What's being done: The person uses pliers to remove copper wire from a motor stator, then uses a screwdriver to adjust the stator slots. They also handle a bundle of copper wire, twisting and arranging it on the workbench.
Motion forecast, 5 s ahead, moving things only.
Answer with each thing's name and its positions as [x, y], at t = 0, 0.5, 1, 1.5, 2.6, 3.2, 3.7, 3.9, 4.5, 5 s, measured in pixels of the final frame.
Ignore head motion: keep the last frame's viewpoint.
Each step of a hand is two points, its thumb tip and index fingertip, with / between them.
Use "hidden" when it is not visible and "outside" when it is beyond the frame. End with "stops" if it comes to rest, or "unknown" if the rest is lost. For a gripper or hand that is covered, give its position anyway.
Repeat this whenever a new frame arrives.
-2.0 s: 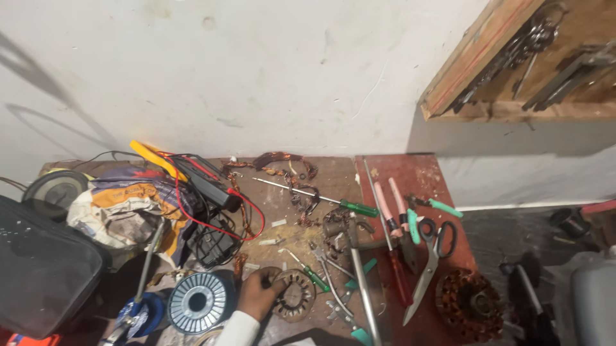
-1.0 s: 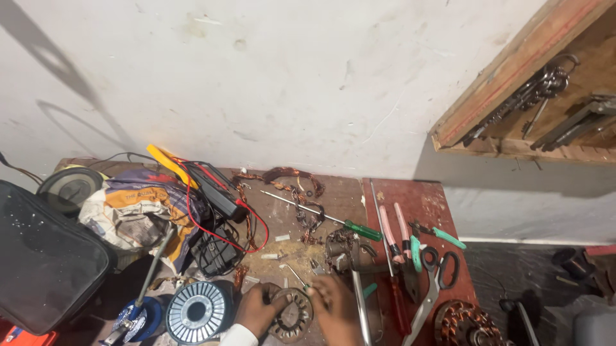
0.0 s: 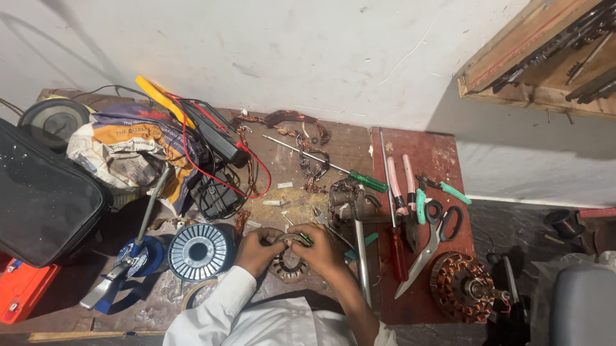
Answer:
right hand: [293, 243]/[290, 231] [290, 244]/[291, 230] [292, 245]/[289, 230] [291, 245]/[288, 230] [291, 242]/[289, 232] [288, 242]/[287, 233] [297, 245]/[293, 231] [301, 242]/[296, 237] [293, 245]/[286, 244] [298, 244]/[292, 242]

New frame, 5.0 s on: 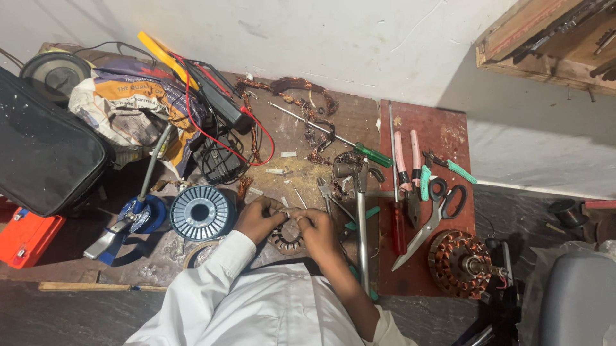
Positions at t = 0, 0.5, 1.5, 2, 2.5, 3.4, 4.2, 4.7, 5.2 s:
small green screwdriver: [302, 202] [302, 202] [302, 202] [302, 202] [302, 202] [308, 210] [301, 215] stops
steel pliers with one teal grip: [332, 206] [332, 206] [332, 206] [332, 206] [332, 206] [332, 206] [325, 200] [303, 225] [311, 224]
left hand: [283, 217]/[277, 209] [284, 218]/[277, 210] [280, 216]/[280, 209] [277, 207]/[281, 206] [278, 210]/[279, 205] [289, 218]/[280, 209] [285, 208]/[280, 206] [284, 203]/[280, 202] [277, 195]/[283, 198]
right hand: [299, 216]/[294, 215] [296, 221]/[293, 216] [295, 228]/[289, 216] [289, 218]/[293, 214] [289, 216]/[299, 207] [306, 212]/[313, 205] [332, 215]/[337, 211] [307, 238]/[315, 215] [317, 244]/[320, 214]

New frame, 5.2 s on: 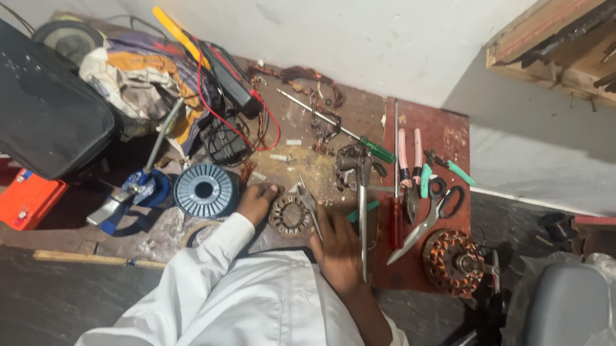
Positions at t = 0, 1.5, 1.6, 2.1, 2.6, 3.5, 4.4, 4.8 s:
slotted steel motor stator: [290, 216] [289, 217] [288, 216] [286, 207] [294, 216] [306, 221] stops
steel pliers with one teal grip: [312, 211] [302, 226] [301, 225] [317, 215] [323, 220] [324, 213] stops
left hand: [276, 185]/[281, 189] [275, 187]/[277, 192] [276, 189]/[278, 193] [275, 185]/[281, 183] [285, 203]/[293, 196] [300, 209]/[301, 206] [298, 209]/[296, 208] [299, 206]/[295, 208]
right hand: [313, 236]/[319, 206] [301, 244]/[308, 216] [300, 242]/[306, 217] [312, 243]/[320, 225] [317, 239]/[319, 222] [310, 225]/[317, 222] stops

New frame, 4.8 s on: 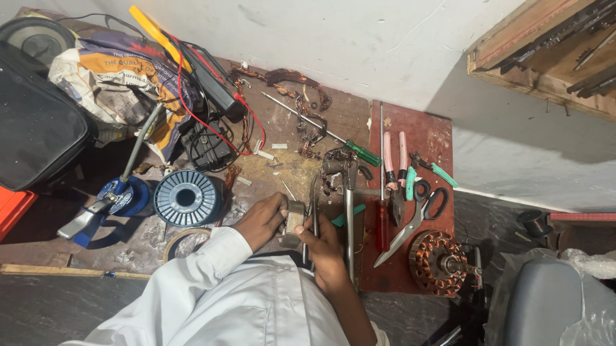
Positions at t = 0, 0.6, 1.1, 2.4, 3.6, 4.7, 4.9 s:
slotted steel motor stator: [294, 224] [292, 223] [290, 223] [285, 199] [288, 213] [285, 203] [285, 200]
steel pliers with one teal grip: [313, 213] [304, 204] [308, 203] [308, 227] [317, 247] [310, 224] [307, 210]
left hand: [285, 210]/[282, 211] [278, 216]/[288, 183] [277, 228]/[292, 203] [294, 209]/[272, 195] [294, 239]/[289, 188] [299, 227]/[273, 180] [303, 221]/[269, 178]
right hand: [297, 230]/[305, 229] [296, 229]/[302, 226] [299, 223]/[303, 220] [308, 268]/[300, 240] [332, 271]/[316, 257] [309, 251]/[306, 236] [315, 240]/[316, 226]

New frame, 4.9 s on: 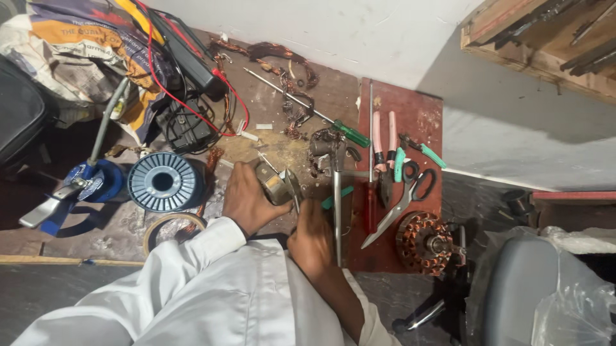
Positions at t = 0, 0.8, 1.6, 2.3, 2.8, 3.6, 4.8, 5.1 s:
slotted steel motor stator: [272, 183] [275, 190] [274, 188] [261, 177] [257, 168] [258, 174] [264, 182] [263, 183]
steel pliers with one teal grip: [295, 192] [302, 206] [336, 195] [311, 210] [298, 212] [295, 206] [284, 202] [284, 203]
small white slot insulation strip: [283, 175] [291, 180] [334, 171] [305, 181] [299, 181] stops
left hand: [291, 204]/[256, 160] [287, 213]/[260, 172] [288, 211]/[259, 165] [285, 198]/[245, 154] [264, 175]/[238, 138] [271, 200]/[242, 152] [250, 171]/[250, 168] [250, 172]/[247, 170]
right hand: [303, 222]/[304, 208] [317, 236]/[299, 216] [332, 223]/[332, 216] [317, 236]/[305, 217] [309, 247]/[292, 229] [306, 236]/[292, 220] [291, 231]/[286, 208] [290, 230]/[291, 203]

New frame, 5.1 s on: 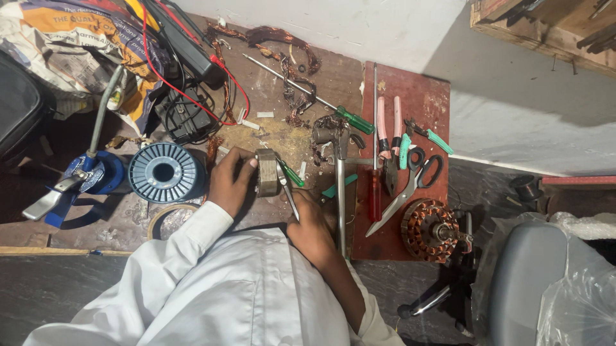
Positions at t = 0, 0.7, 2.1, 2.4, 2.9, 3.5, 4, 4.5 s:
slotted steel motor stator: [267, 173] [266, 172] [263, 175] [261, 175] [244, 174] [254, 177] stops
steel pliers with one teal grip: [288, 192] [289, 190] [285, 193] [281, 187] [268, 179] [268, 174] [266, 176] [270, 188]
left hand: [253, 162]/[250, 160] [253, 161]/[255, 155] [255, 159]/[255, 159] [254, 158]/[254, 158] [220, 154]/[221, 156] [229, 161]/[236, 160] [232, 160]/[238, 160] [237, 162]/[238, 164]
right hand: [295, 219]/[295, 192] [295, 218]/[293, 193] [286, 222]/[289, 199] [286, 225]/[286, 203] [280, 222]/[278, 193] [284, 206]/[282, 190] [281, 197]/[280, 192] [277, 203]/[273, 205]

